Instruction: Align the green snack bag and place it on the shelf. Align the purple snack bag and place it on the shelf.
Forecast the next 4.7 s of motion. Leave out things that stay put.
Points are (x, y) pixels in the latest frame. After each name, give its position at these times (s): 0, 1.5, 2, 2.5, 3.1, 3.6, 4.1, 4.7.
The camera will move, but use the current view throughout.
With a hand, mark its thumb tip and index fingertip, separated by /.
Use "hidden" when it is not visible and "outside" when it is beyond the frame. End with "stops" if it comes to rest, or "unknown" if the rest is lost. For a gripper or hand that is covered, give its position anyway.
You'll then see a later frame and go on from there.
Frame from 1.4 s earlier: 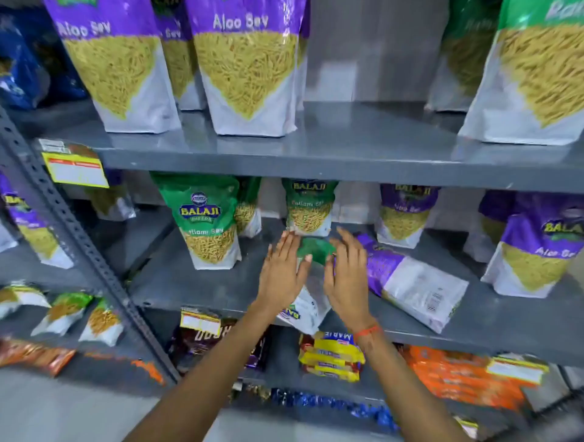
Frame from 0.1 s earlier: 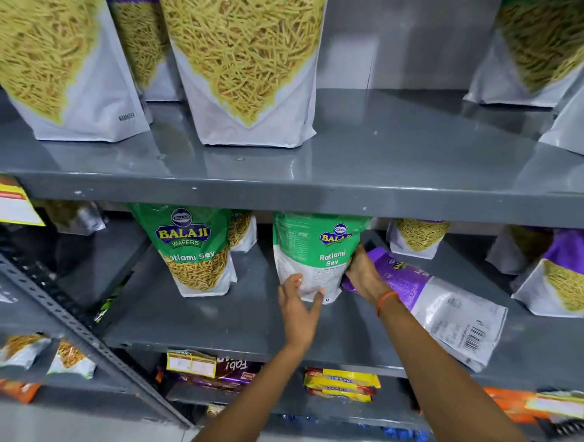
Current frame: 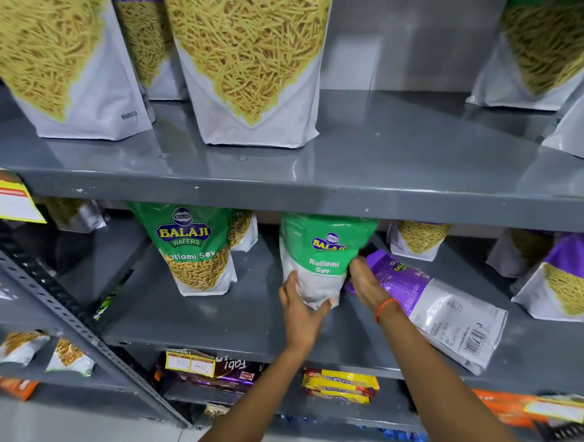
green Balaji Ratlami Sev bag: (321, 257) (305, 252) stops
purple Balaji Aloo Sev bag: (433, 307) (425, 305) (444, 267) (449, 264) (438, 269) (441, 268) (458, 260) (458, 260)
purple Balaji Aloo Sev bag: (557, 278) (557, 278) (557, 278) (557, 278) (557, 278) (557, 278) (577, 268) outside
left hand: (332, 303)/(299, 274) (415, 319)/(423, 325) (417, 269)/(427, 274) (460, 308)/(430, 281) (446, 312)/(415, 279) (427, 313)/(396, 271) (557, 308)/(514, 270) outside/(573, 341)
right hand: (341, 254)/(329, 257) (452, 284)/(448, 283) (486, 268)/(481, 265) (484, 272)/(479, 274) (459, 302)/(465, 274) (475, 301)/(491, 283) outside outside

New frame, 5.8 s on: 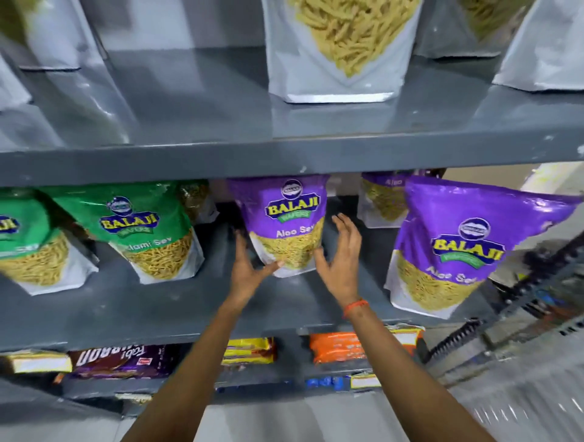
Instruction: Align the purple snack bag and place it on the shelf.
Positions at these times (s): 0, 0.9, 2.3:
purple Balaji Aloo Sev bag: (287, 223) (287, 223) (310, 256)
purple Balaji Aloo Sev bag: (459, 249) (463, 248) (476, 256)
left hand: (283, 261)/(242, 228) (419, 312)/(404, 295) (295, 312)/(286, 285)
right hand: (317, 244)/(332, 220) (449, 310)/(469, 294) (324, 310)/(332, 287)

